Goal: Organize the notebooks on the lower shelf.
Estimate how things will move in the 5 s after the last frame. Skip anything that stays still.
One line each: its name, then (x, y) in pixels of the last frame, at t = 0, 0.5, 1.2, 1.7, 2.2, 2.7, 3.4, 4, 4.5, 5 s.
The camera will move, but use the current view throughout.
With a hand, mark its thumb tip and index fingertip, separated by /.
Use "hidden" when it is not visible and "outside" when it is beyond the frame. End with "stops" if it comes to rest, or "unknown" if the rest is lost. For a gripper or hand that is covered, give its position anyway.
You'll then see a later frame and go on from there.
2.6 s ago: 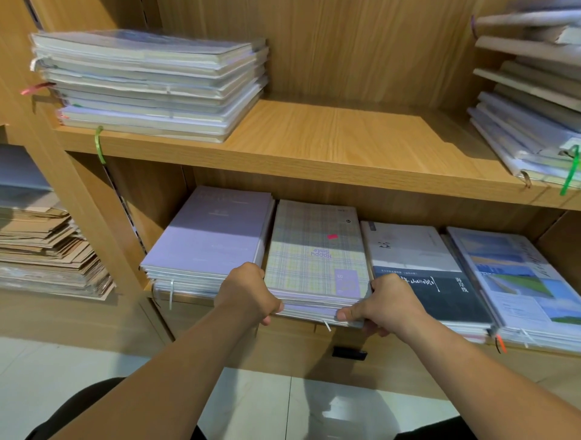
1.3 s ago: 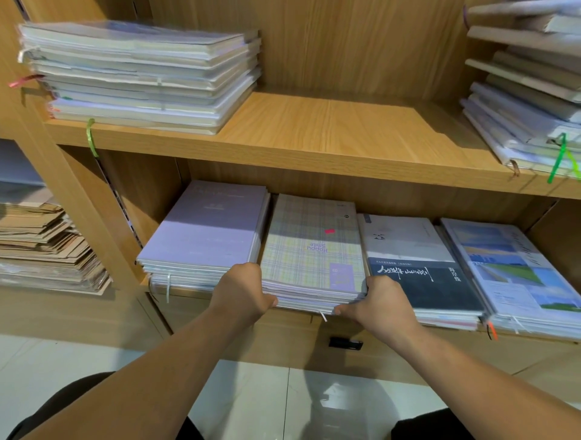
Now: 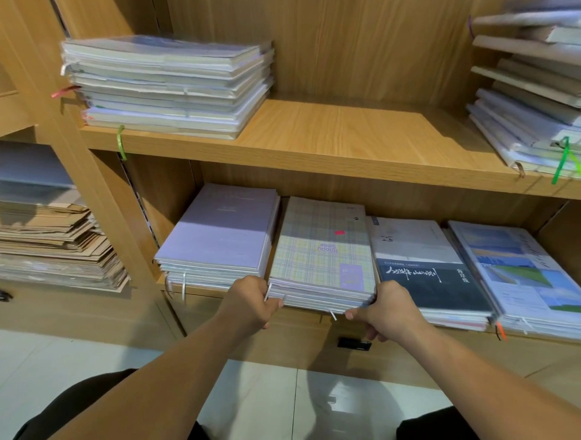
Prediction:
green and purple plaid notebook stack: (324, 250) (323, 248) (322, 247) (323, 246) (323, 245) (322, 245) (322, 243) (319, 238) stops
butterfly cover notebook stack: (170, 63) (170, 63) (170, 63) (170, 63) (170, 63) (170, 63) (170, 63) (170, 63) (170, 63) (177, 40)
left hand: (281, 300)/(266, 308) (284, 296)/(265, 299) (283, 293)/(265, 298) (285, 295)/(266, 301) (285, 292)/(266, 296) (291, 276)/(268, 283) (292, 274)/(267, 281) (290, 278)/(275, 284) outside/(19, 11) (99, 72)/outside
right hand: (350, 316)/(361, 308) (350, 311)/(360, 311) (352, 308)/(362, 309) (348, 310)/(360, 308) (346, 309)/(361, 309) (349, 288)/(370, 292) (348, 292)/(366, 290) (353, 305)/(380, 302) (209, 18)/(242, 73) (186, 26)/(232, 45)

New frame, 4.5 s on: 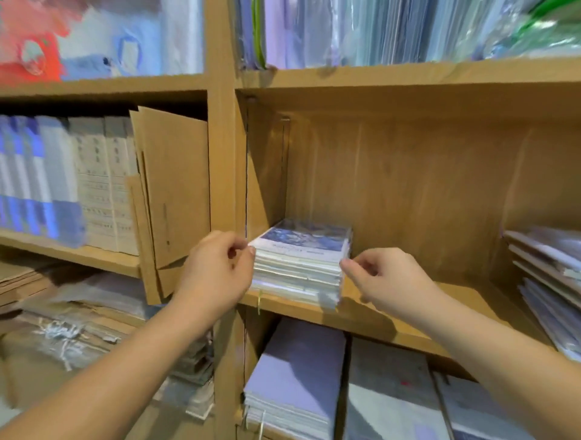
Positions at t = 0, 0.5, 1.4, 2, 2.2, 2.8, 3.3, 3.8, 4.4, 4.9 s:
butterfly cover notebook stack: (302, 247) (302, 242) (351, 267) outside outside (531, 438) (515, 421) (518, 432) (507, 431) (507, 432)
left hand: (252, 247)/(250, 252) (259, 262)/(254, 226) (308, 277)/(305, 292) outside outside outside outside outside outside outside
right hand: (341, 259)/(355, 285) (314, 243)/(333, 244) (385, 276)/(392, 277) outside outside outside outside/(579, 438) outside outside outside

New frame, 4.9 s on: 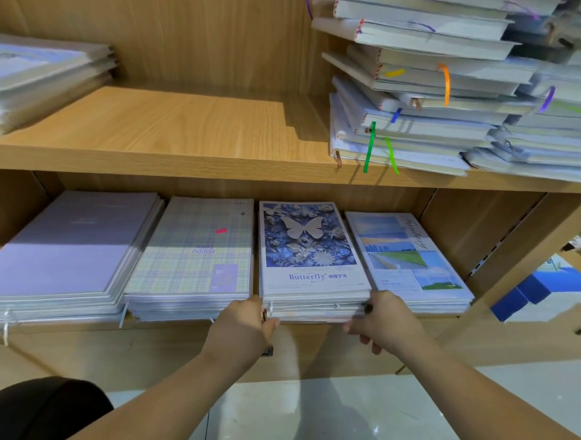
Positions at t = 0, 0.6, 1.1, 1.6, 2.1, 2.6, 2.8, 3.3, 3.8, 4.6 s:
left hand: (277, 313)/(265, 314) (276, 311)/(262, 315) (281, 307)/(265, 314) (283, 295)/(256, 307) (283, 294)/(254, 307) (289, 282)/(268, 293) (286, 288)/(262, 295) (282, 270)/(280, 277) (278, 273)/(278, 279) (273, 265)/(260, 243)
right hand: (349, 329)/(356, 321) (345, 317)/(360, 322) (346, 311)/(358, 305) (344, 298)/(366, 307) (341, 301)/(378, 307) (341, 303)/(351, 261) (340, 303)/(352, 273) (336, 302)/(359, 281) (336, 305)/(349, 277) (356, 284)/(349, 260)

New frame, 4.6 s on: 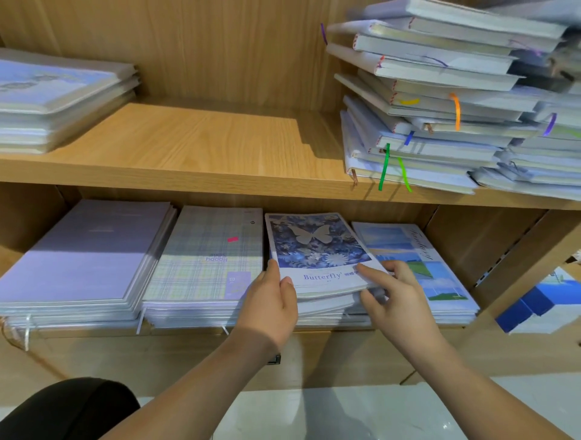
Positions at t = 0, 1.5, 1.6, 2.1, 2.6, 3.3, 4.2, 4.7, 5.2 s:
left hand: (285, 275)/(272, 252) (289, 299)/(277, 295) (289, 302)/(278, 295) (284, 308)/(282, 286) (284, 309)/(281, 284) (297, 306)/(273, 310) (288, 314)/(270, 310) (284, 314)/(273, 314) (279, 338)/(277, 332)
right hand: (364, 294)/(358, 270) (351, 306)/(359, 275) (350, 308)/(358, 274) (348, 320)/(357, 283) (350, 318)/(361, 289) (350, 311)/(369, 306) (350, 326)/(371, 321) (353, 327)/(371, 328) (363, 327)/(378, 327)

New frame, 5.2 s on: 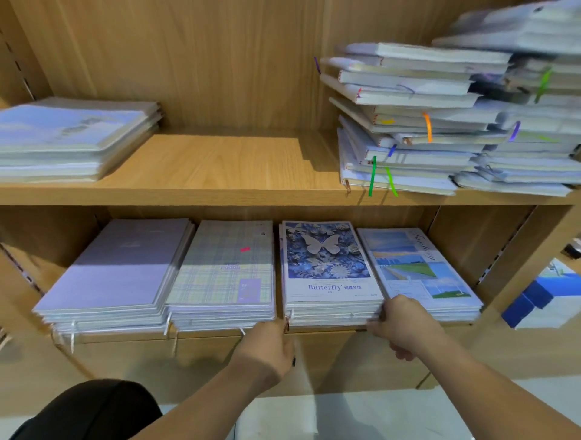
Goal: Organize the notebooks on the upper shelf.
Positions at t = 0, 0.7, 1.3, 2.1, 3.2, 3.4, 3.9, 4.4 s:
blue sky and cloud cover notebook stack: (68, 132) (68, 132) (131, 148) (142, 175) (131, 169) (133, 167) (124, 182) (308, 357)
left hand: (292, 336)/(290, 332) outside outside (4, 132)/(20, 169) outside/(1, 199) outside/(9, 190) outside outside
right hand: (370, 325)/(384, 325) (103, 98)/(141, 140) (116, 123)/(163, 137) (148, 120)/(160, 141) (133, 133)/(159, 164) (145, 142)/(178, 181) (133, 164)/(153, 191) (387, 387)/(418, 436)

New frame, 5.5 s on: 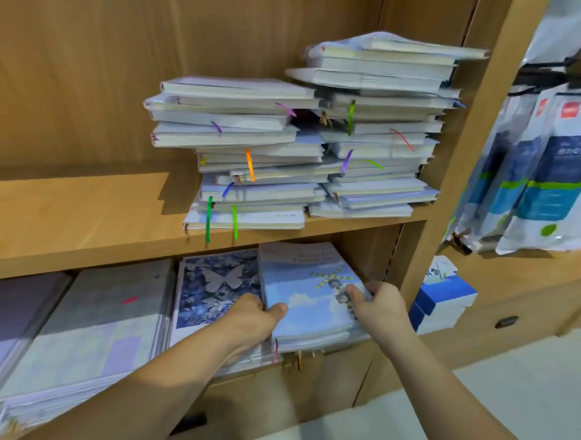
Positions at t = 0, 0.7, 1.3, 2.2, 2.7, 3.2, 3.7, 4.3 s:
blue sky and cloud cover notebook stack: (310, 290) (325, 287) (327, 287) (324, 282) stops
left hand: (284, 300)/(264, 314) (303, 291)/(284, 295) (312, 350)/(294, 363) (307, 329)/(294, 340) (309, 336)/(296, 341) (313, 337)/(297, 350) (304, 314)/(289, 332) (304, 321)/(291, 329)
right hand: (349, 282)/(363, 298) (362, 301)/(370, 299) (353, 341)/(366, 330) (352, 328)/(370, 328) (351, 340)/(361, 326) (356, 334)/(371, 324) (369, 308)/(371, 305) (362, 321)/(369, 302)

